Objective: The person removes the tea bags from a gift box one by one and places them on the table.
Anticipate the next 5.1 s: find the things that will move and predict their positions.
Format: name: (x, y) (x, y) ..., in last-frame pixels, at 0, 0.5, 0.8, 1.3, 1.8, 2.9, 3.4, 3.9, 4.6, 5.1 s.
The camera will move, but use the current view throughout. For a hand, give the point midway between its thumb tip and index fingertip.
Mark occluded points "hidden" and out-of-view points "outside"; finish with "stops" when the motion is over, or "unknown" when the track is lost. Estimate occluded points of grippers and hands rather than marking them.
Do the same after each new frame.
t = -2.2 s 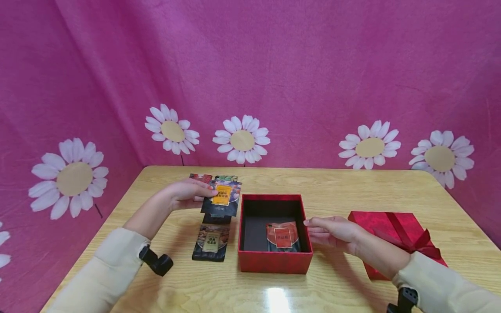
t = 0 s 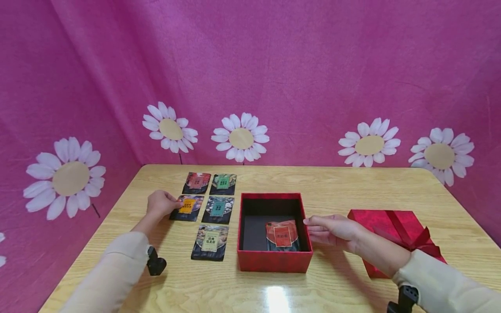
tea bag with orange-red label: (283, 237) (283, 237) (283, 237) (283, 237) (283, 237) (283, 237) (282, 235) (283, 234) (290, 226) (294, 229)
left hand: (185, 203) (189, 193) (200, 187) (224, 183) (243, 182) (273, 202) (275, 220) (275, 220) (286, 211) (296, 218)

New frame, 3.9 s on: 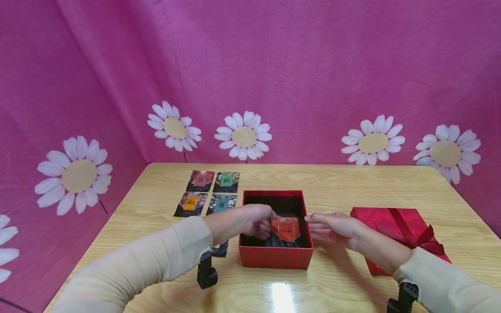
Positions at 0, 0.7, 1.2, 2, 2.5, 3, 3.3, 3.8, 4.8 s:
tea bag with orange-red label: (285, 231) (292, 223) (295, 226) (288, 215) (276, 210) (259, 207) (247, 202) (212, 206) (180, 233)
left hand: (277, 218) (288, 208) (298, 215) (285, 207) (271, 202) (253, 201) (242, 198) (211, 203) (178, 228)

